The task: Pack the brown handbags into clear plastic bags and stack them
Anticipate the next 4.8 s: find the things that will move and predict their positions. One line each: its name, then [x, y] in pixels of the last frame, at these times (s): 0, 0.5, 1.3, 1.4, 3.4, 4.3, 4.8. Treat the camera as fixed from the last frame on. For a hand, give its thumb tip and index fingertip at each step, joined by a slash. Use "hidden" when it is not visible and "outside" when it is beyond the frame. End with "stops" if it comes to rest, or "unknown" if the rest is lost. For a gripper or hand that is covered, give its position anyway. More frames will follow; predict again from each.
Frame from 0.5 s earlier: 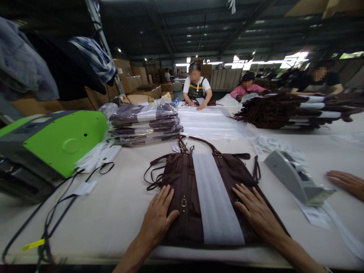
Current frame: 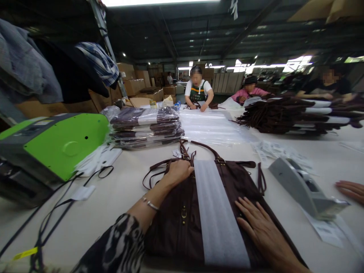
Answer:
brown handbag with white band: [215, 206] [215, 206] [215, 206] [215, 206] [213, 205] [203, 177] [191, 181]
left hand: [193, 168]/[189, 173] [194, 164]/[194, 165] [191, 197]/[193, 194] [193, 198]/[193, 197] [181, 165]/[177, 166] [215, 247]/[213, 236] [171, 215]/[181, 200]
right hand: [238, 223]/[234, 203] [238, 222]/[235, 204] [239, 221]/[235, 205] [238, 220]/[234, 204] [294, 269]/outside [217, 142]/[212, 139] [261, 215]/[268, 223]

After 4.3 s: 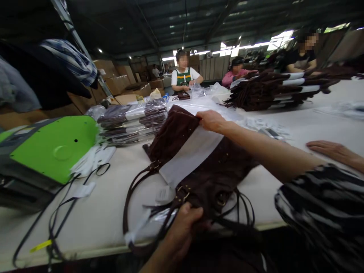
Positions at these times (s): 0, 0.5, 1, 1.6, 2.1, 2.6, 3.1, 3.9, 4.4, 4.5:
brown handbag with white band: [192, 155] [182, 162] [183, 155] [182, 155] [184, 156] [180, 158] [180, 157] [181, 158] [181, 157] [184, 154]
left hand: [204, 205]/[204, 199] [167, 191]/[174, 178] [160, 172]/[166, 163] [159, 175]/[169, 170] [179, 165]/[181, 160] [226, 159]/[224, 148] [221, 152]/[223, 144] [223, 164]/[224, 155] [225, 164]/[227, 155] [225, 164]/[229, 156]
right hand: [201, 123]/[197, 121] [241, 176]/[247, 181] [239, 164]/[239, 162] [224, 148]/[219, 144] [244, 152]/[235, 143] [230, 149]/[228, 151] [213, 146]/[213, 146] [226, 148]/[226, 148] [221, 145]/[221, 148] [223, 142]/[221, 147]

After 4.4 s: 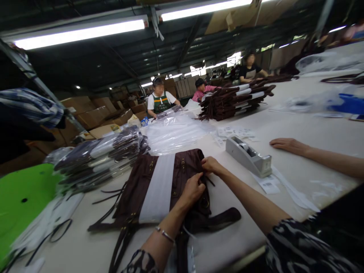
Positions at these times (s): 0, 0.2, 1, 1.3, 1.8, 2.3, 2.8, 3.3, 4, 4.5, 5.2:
left hand: [202, 185]/[204, 172] [202, 184]/[205, 173] [170, 237]/[170, 224] [161, 228]/[159, 233] outside/[178, 246] outside/[174, 234] [171, 207]/[173, 202] [179, 189]/[180, 186] [177, 196]/[180, 192] [181, 191]/[185, 191] [125, 214]/[122, 206]
right hand: [197, 162]/[198, 165] [198, 159]/[197, 165] [198, 163]/[200, 153] [172, 211]/[169, 198] [186, 195]/[183, 192] [205, 239]/[200, 243] [180, 222]/[188, 219] [191, 180]/[192, 181] [186, 189]/[185, 180] [188, 176]/[192, 175] [193, 180]/[201, 171]

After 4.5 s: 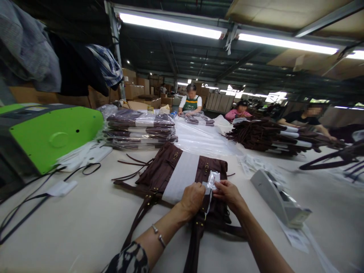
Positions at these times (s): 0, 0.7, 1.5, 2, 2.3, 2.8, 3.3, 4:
brown handbag with white band: [183, 177] [183, 180] [208, 194] [206, 194] [207, 194] [210, 189] [205, 190] [202, 190]
left hand: [203, 193]/[205, 195] [147, 184]/[145, 176] [156, 193]/[157, 196] [159, 199]/[160, 196] [156, 201]/[158, 203] [177, 183]/[178, 184] [167, 189]/[167, 181] [171, 165]/[170, 165]
right hand: [212, 182]/[216, 184] [219, 189]/[226, 185] unknown

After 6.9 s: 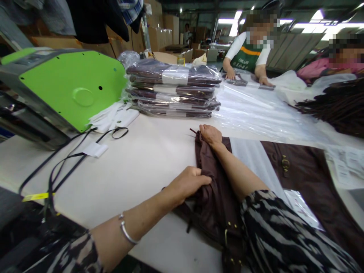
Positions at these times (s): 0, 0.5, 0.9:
brown handbag with white band: [262, 182] [262, 182] [270, 195]
left hand: [211, 184]/[209, 190] [202, 179]/[202, 181] [214, 188]/[204, 187]
right hand: [202, 126]/[202, 130] [205, 120]/[204, 126] [320, 162]/[312, 162]

